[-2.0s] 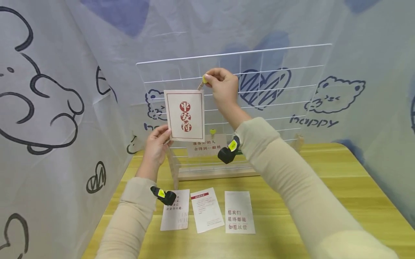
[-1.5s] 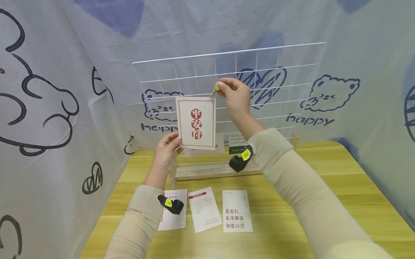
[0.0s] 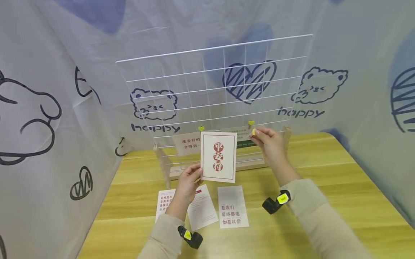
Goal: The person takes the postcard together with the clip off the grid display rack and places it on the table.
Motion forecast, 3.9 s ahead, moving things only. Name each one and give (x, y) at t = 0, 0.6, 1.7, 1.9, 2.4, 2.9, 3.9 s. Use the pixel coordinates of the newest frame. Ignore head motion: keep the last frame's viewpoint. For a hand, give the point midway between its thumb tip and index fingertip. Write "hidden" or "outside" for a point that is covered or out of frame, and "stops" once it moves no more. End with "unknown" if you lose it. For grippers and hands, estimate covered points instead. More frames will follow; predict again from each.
white postcard with red border and red seal characters: (219, 157) (229, 173) (245, 196) (249, 198) (256, 202) (260, 200) (264, 202)
wooden clip with yellow heart: (253, 133) (266, 155) (290, 204) (293, 211) (294, 215) (290, 213) (289, 213)
left hand: (201, 165) (213, 180) (231, 200) (233, 202) (241, 203) (246, 202) (250, 206)
right hand: (252, 130) (263, 152) (286, 198) (289, 204) stops

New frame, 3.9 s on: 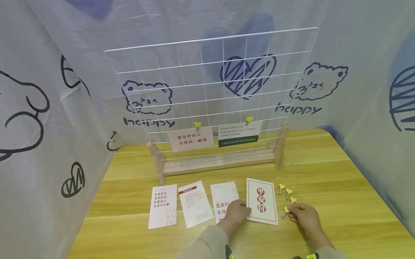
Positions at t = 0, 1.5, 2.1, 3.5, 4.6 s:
white postcard with red border and red seal characters: (261, 201) (257, 213) stops
left hand: (246, 204) (222, 191) (206, 184) (175, 158) (174, 149)
right hand: (284, 204) (272, 189) (252, 174) (211, 138) (199, 123)

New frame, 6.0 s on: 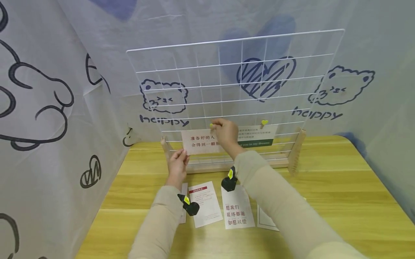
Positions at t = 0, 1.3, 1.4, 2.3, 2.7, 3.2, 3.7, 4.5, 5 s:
pale postcard with two lines of red text: (204, 141) (208, 154) (209, 157) (212, 181) (215, 197) (215, 215) (215, 229) (219, 244) (219, 247)
wooden clip with yellow heart: (212, 127) (220, 134) (223, 135) (242, 163) (257, 176) (272, 195) (288, 210) (299, 228) (300, 230)
left hand: (186, 149) (190, 162) (191, 164) (193, 189) (194, 201) (193, 217) (194, 232) (197, 243) (195, 248)
right hand: (211, 124) (221, 131) (222, 133) (241, 159) (255, 171) (269, 189) (285, 204) (295, 220) (297, 222)

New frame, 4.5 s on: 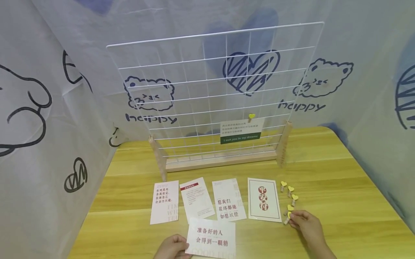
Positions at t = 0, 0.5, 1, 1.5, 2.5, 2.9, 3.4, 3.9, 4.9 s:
left hand: (189, 240) (188, 245) (184, 244) (183, 238) (193, 191) (198, 174) (206, 158) (212, 144) (220, 136)
right hand: (284, 210) (285, 212) (287, 215) (290, 212) (270, 173) (263, 157) (257, 137) (252, 122) (247, 113)

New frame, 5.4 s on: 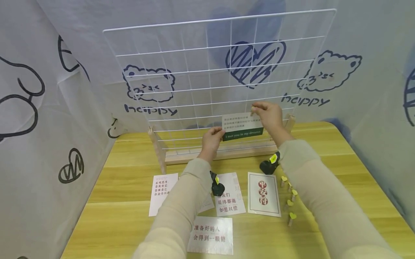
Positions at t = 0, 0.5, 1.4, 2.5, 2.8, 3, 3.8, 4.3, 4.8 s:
white and green postcard: (243, 126) (243, 128) (242, 137) (246, 169) (245, 178) (244, 184) (248, 210) (251, 221) (255, 228)
wooden clip with yellow heart: (253, 112) (253, 113) (260, 115) (267, 145) (270, 154) (272, 161) (283, 188) (293, 203) (300, 213)
left hand: (222, 129) (222, 130) (220, 139) (222, 168) (221, 177) (220, 182) (223, 201) (227, 212) (231, 219)
right hand: (249, 107) (249, 108) (257, 112) (264, 140) (266, 150) (269, 156) (280, 181) (290, 194) (296, 203)

